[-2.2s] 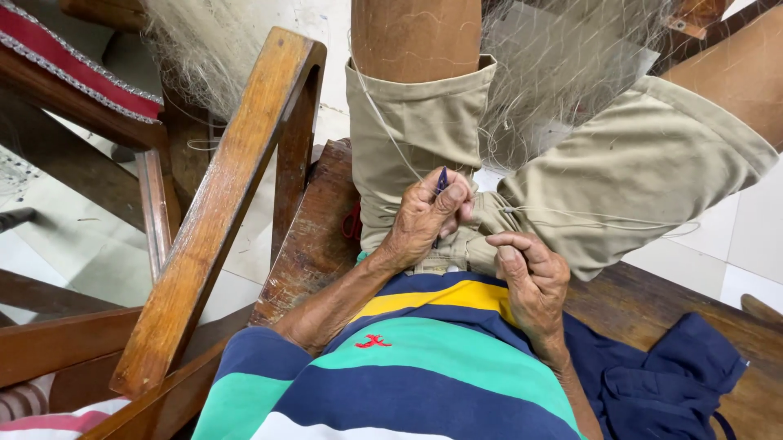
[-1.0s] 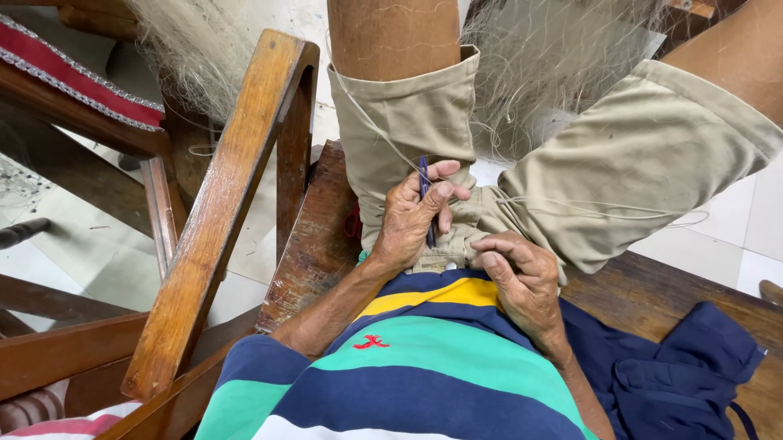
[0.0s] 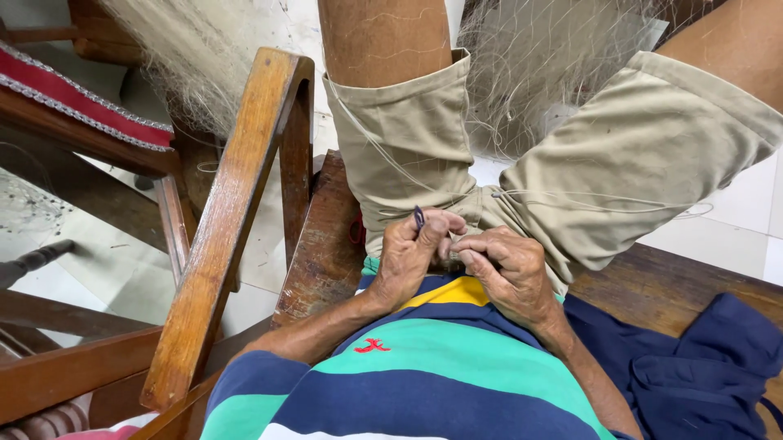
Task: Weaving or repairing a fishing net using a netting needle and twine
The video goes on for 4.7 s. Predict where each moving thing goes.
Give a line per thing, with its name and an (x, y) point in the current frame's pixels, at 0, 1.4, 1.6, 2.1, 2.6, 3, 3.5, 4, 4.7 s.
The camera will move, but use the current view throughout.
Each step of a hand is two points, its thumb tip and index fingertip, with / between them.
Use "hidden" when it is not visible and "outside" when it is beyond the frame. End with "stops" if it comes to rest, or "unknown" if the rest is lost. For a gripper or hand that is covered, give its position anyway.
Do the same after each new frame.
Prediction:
dark blue netting needle: (421, 224) (396, 211) (355, 176) (362, 162) (369, 148) (375, 137) (386, 188) (411, 202) (461, 230)
white doubled twine: (477, 198) (473, 210) (472, 191) (487, 175) (502, 160) (513, 148) (511, 154) (492, 136) (492, 136)
small gray sinker: hidden (511, 224) (530, 213) (548, 196) (566, 178) (582, 163) (591, 181) (567, 162) (567, 162)
translucent fishing net: (544, 67) (544, 67) (544, 67) (555, 41) (576, 32) (576, 52) (561, 57) stops
left hand: (444, 215)/(461, 220) (429, 211)/(430, 216) (400, 171)/(409, 181) outside unknown
right hand: (462, 248)/(452, 247) (569, 207)/(548, 211) (595, 196)/(573, 198) unknown

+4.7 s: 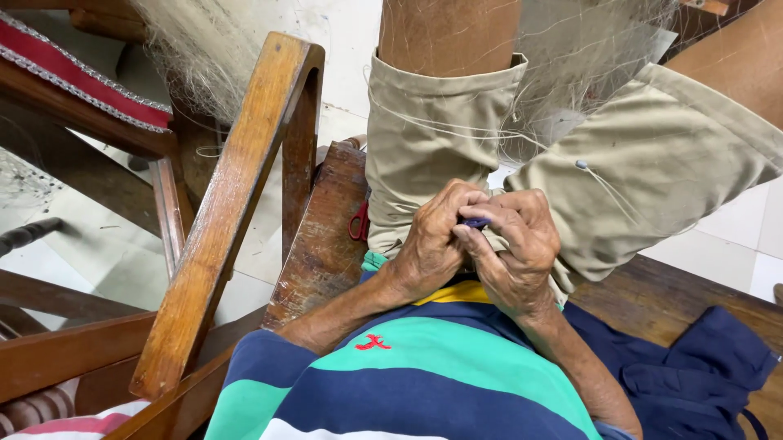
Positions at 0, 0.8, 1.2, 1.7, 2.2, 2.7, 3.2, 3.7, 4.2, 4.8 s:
dark blue netting needle: (472, 224) (513, 195) (496, 193) (511, 209) (483, 229) (470, 242) (468, 247) (466, 246) (464, 249) (493, 262)
left hand: (485, 218)/(488, 207) (491, 243)/(481, 240) (489, 246)/(481, 249) (462, 246)/(460, 240) (472, 165)/(482, 166) (479, 162)/(485, 163) (470, 151)/(476, 155) (472, 148)/(477, 155) (473, 149)/(474, 155) (453, 131)/(475, 110)
right hand: (463, 224)/(469, 205) (526, 169)/(508, 164) (471, 183)/(473, 175) (491, 196)/(476, 207) (473, 215)/(471, 211) (463, 223)/(460, 220) (452, 233)/(445, 229) (454, 229)/(447, 232) (452, 230)/(447, 238) (475, 247)/(453, 242)

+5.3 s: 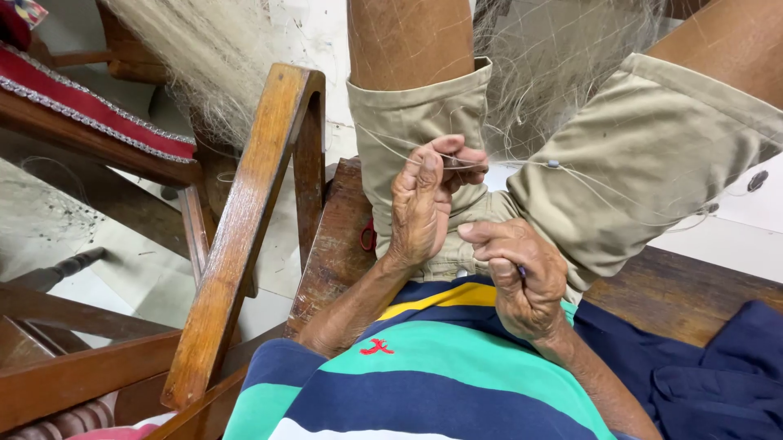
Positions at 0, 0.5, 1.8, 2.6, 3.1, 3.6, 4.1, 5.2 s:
dark blue netting needle: (521, 271) (514, 265) (548, 253) (643, 211) (737, 240) (529, 198) (498, 179) (521, 158)
white doubled twine: (483, 164) (483, 168) (477, 176) (472, 187) (468, 188) (466, 185) (467, 185) (468, 192)
small gray sinker: (552, 164) (558, 170) (543, 177) (542, 192) stops
left hand: (431, 157)/(457, 142) (437, 164)/(457, 153) (445, 162)/(454, 161) (442, 167)/(450, 171) (441, 165)/(447, 172) (442, 170)/(450, 175) (449, 167)/(457, 174) (455, 170)/(462, 181)
right hand: (498, 260)/(475, 256) (491, 254)/(473, 251) (532, 243)/(508, 238) (637, 202)/(615, 192) (735, 241)/(732, 231) (524, 192)/(524, 190) (496, 174)/(501, 172) (537, 146)/(532, 144)

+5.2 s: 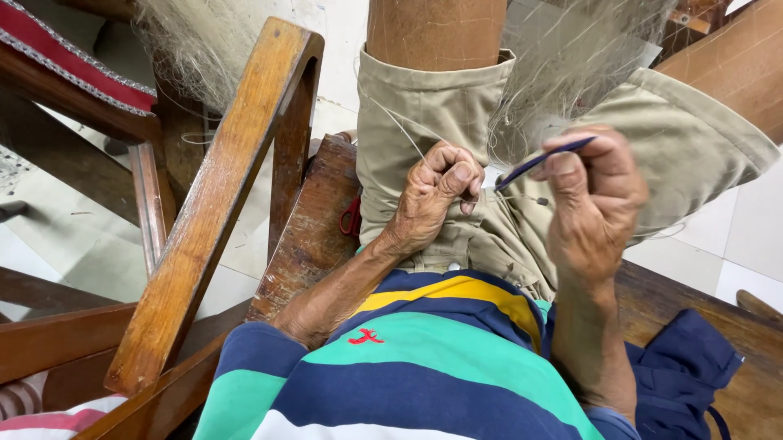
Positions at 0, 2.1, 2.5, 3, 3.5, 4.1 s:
dark blue netting needle: (544, 160) hidden (720, 237) (584, 188) (533, 172) (570, 226)
white doubled twine: (482, 188) (478, 204) (460, 203) (420, 199) (405, 205) (409, 205)
left hand: (469, 164)/(472, 176) (460, 184)/(461, 176) (430, 172)/(433, 168) (373, 164)/(382, 160) (360, 164)/(377, 157) (381, 173)/(379, 168)

